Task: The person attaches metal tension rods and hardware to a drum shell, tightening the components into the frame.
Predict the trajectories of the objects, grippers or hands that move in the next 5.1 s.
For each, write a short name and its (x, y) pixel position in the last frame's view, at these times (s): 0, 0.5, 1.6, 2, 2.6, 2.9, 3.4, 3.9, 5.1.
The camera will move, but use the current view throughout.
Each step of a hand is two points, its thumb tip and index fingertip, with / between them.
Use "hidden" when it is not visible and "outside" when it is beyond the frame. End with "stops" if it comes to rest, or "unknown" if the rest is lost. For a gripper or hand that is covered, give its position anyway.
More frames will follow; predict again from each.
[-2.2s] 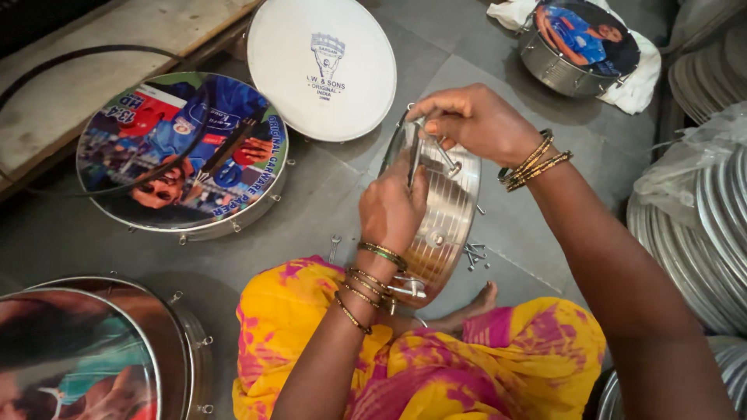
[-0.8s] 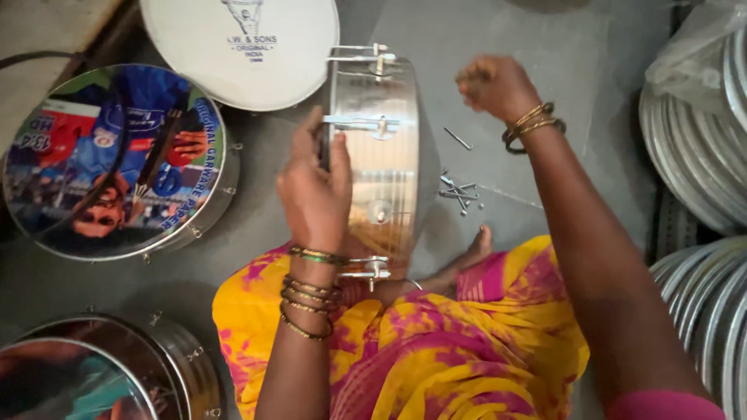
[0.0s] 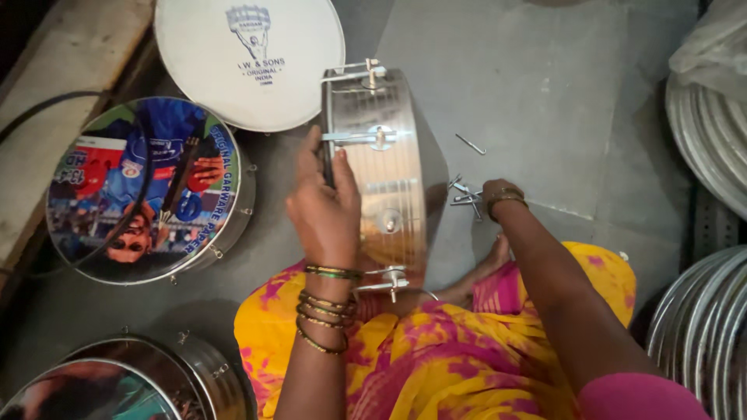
metal tension bolt: hidden (477, 122) (397, 137) (393, 134) (399, 133) (401, 134) (403, 139) (396, 137) (387, 140)
left hand: (338, 153)/(313, 126) (349, 163)/(324, 136) (336, 157)/(313, 138) (332, 155)/(308, 136) (339, 153)/(312, 124) (347, 167)/(339, 124) (345, 174)/(356, 134) (340, 174)/(345, 133) (337, 172)/(342, 131)
right hand: (495, 205)/(493, 198) (474, 129)/(471, 124) (406, 146)/(400, 126) (400, 140)/(396, 122) (408, 136)/(400, 120) (409, 138)/(401, 121) (408, 144)/(407, 125) (403, 132)/(403, 122) (427, 141)/(406, 126)

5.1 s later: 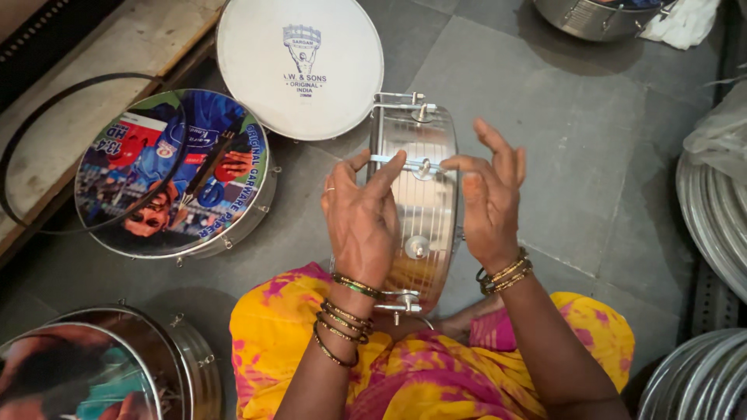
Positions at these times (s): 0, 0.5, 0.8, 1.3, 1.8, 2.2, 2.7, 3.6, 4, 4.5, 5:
metal tension hook: (398, 162) (396, 164) (401, 166) (408, 167) stops
left hand: (385, 189)/(402, 152) (384, 193)/(401, 154) (390, 196)/(406, 156) (392, 198)/(411, 158) (394, 197)/(412, 159) (395, 188)/(385, 139) (397, 189)/(402, 156) (398, 189)/(404, 155) (397, 188)/(404, 155) (397, 190)/(402, 156) (394, 188)/(387, 146)
right hand: (479, 174)/(456, 159) (446, 180)/(449, 159) (445, 173)/(449, 160) (453, 177)/(455, 164) (451, 179)/(455, 167) (450, 180)/(455, 168) (453, 183)/(457, 169) (458, 177)/(461, 168) (458, 178)/(457, 169) (453, 183)/(456, 169) (451, 180)/(455, 167)

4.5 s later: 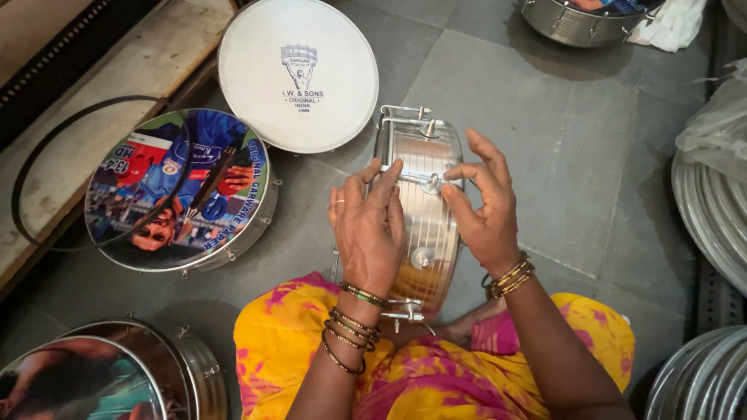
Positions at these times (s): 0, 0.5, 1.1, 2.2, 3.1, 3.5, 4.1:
left hand: (394, 196)/(398, 163) (392, 194)/(383, 154) (391, 194)/(384, 155) (390, 191)/(381, 154) (392, 189)/(376, 155) (392, 187)/(369, 155) (396, 180)/(376, 150)
right hand: (449, 187)/(451, 173) (446, 185)/(450, 171) (449, 180)/(448, 169) (438, 186)/(443, 171) (436, 182)/(439, 174) (435, 183)/(440, 170) (442, 173)/(445, 170)

